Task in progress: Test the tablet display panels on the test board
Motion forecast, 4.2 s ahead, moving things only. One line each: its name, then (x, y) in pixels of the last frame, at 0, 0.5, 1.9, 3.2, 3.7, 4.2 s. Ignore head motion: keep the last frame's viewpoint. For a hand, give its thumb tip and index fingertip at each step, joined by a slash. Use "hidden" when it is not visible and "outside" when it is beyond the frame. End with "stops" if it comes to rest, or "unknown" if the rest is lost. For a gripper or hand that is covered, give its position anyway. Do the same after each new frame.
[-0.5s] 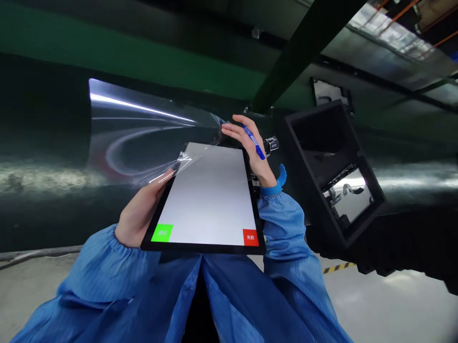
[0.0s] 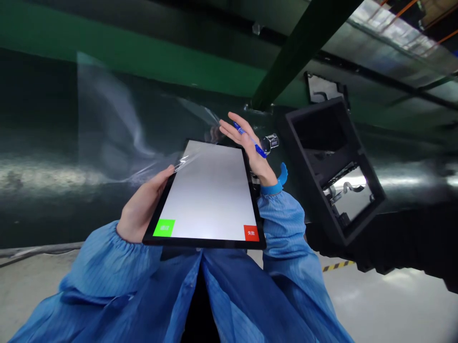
tablet display panel with protective film: (210, 192) (198, 180) (187, 176) hidden hidden hidden
blue pen: (250, 140) (285, 149) (263, 193) (271, 158) (311, 202) (348, 243)
small test circuit board: (255, 178) (255, 178) (247, 192) stops
black foam tray: (336, 166) (336, 166) (336, 166) (336, 166) (336, 166) (320, 168)
left hand: (177, 169)/(190, 165) (167, 168)/(184, 168) (155, 168)/(159, 169) unknown
right hand: (245, 131)/(230, 115) (255, 145)/(262, 121) (254, 182)/(250, 180) (265, 148)/(268, 137) (308, 188)/(307, 179) (352, 234)/(350, 232)

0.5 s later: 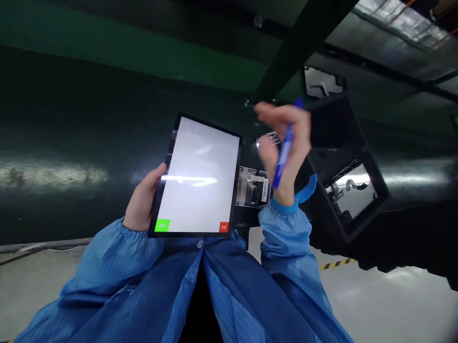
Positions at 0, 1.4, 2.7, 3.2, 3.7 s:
tablet display panel with protective film: (198, 177) (187, 173) hidden hidden hidden
blue pen: (286, 145) (264, 190) (272, 155) (313, 200) (350, 241)
black foam tray: (338, 162) (338, 162) (338, 162) (338, 162) (323, 165)
left hand: (166, 165)/(183, 165) (155, 165)/(158, 166) unknown
right hand: (255, 140)/(262, 116) (255, 179)/(251, 177) (266, 145)/(269, 133) (310, 185)/(309, 176) (354, 232)/(353, 230)

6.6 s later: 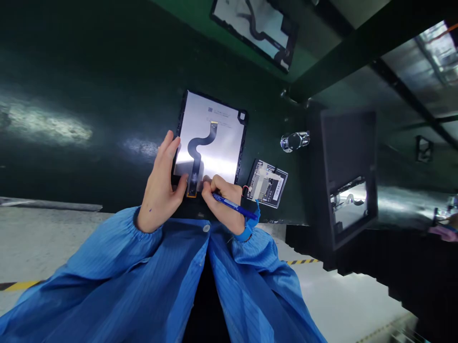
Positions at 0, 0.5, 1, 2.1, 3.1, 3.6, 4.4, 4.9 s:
tablet display panel with protective film: (210, 148) (213, 153) (215, 160) stops
blue pen: (233, 205) (272, 176) (265, 158) (279, 193) (276, 197) (277, 196) (268, 189) (249, 197)
small test circuit board: (267, 184) (267, 184) (267, 184) (260, 189) (261, 194) (262, 194) (260, 194) (271, 196)
left hand: (186, 175)/(185, 136) (188, 177)/(184, 139) (202, 163)/(213, 147) (242, 183)/(247, 180) (241, 184)/(246, 184) (241, 185)/(246, 185) (242, 184)/(245, 183) (216, 177)/(212, 142)
right hand: (205, 183)/(216, 198) (238, 155)/(241, 157) (232, 155)/(243, 158) (269, 182)/(270, 171) (265, 188)/(264, 178) (265, 188)/(264, 178) (252, 183)/(259, 173) (226, 211)/(240, 171)

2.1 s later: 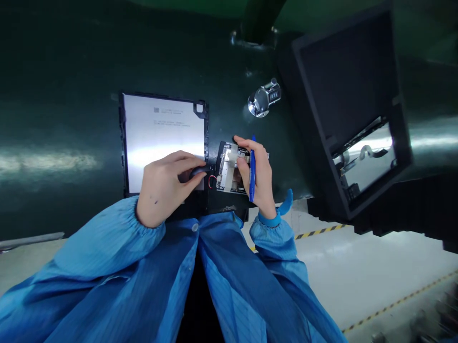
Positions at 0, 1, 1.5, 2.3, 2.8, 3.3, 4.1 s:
blue pen: (252, 170) (249, 175) (250, 175) (241, 168) (214, 183) (212, 184) (230, 193)
left hand: (203, 169)/(208, 165) (207, 171)/(213, 169) (207, 171)/(213, 170) (207, 170)/(213, 167) (143, 173)/(128, 132) (92, 186)/(120, 179) unknown
right hand: (237, 160)/(236, 146) (233, 168)/(230, 156) (233, 168)/(230, 156) (220, 166)/(226, 152) (192, 205)/(194, 156) (191, 208)/(194, 150) (211, 164)/(248, 108)

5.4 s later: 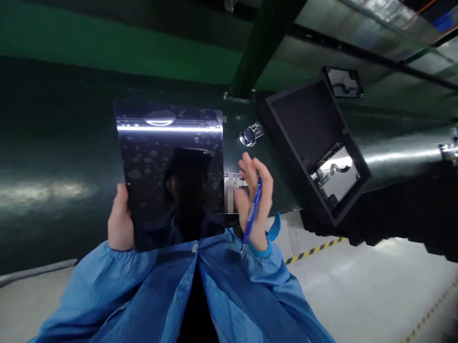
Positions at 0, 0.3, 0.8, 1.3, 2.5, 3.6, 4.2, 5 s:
tablet display panel with protective film: (174, 176) (179, 175) (180, 173) (191, 181) (197, 194) (199, 195) (190, 186) (178, 185)
blue pen: (252, 215) (237, 202) (227, 202) (255, 152) (250, 135) (244, 129) (267, 127) (249, 196)
left hand: (127, 177)/(146, 178) (127, 179)/(142, 178) (127, 182)/(134, 186) (138, 191)/(146, 188) (163, 193)/(177, 195) unknown
right hand: (242, 187)/(252, 162) (217, 190)/(241, 152) (214, 193)/(241, 153) (235, 144)/(236, 146) (197, 139)/(210, 92) (235, 113)/(216, 100) (260, 107)/(245, 104) (234, 177)/(227, 171)

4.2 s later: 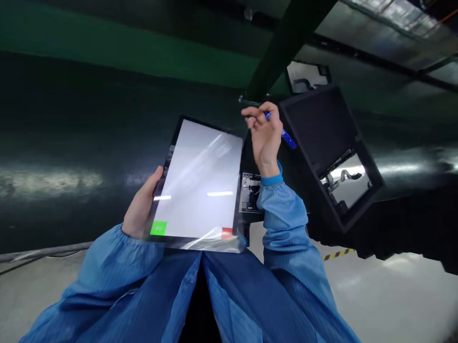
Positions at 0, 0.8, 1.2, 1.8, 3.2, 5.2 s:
tablet display panel with protective film: (203, 183) (191, 181) (187, 181) (182, 181) (149, 170) hidden
blue pen: (281, 131) (262, 195) (264, 194) (264, 194) (272, 156) (355, 232)
black foam tray: (332, 153) (332, 153) (332, 153) (332, 153) (332, 153) (323, 158)
left hand: (166, 166)/(181, 171) (151, 177)/(170, 174) unknown
right hand: (277, 111)/(261, 108) (247, 176)/(242, 170) (259, 181)/(253, 180) (258, 183)/(253, 181) (265, 149)/(264, 140) (358, 224)/(357, 225)

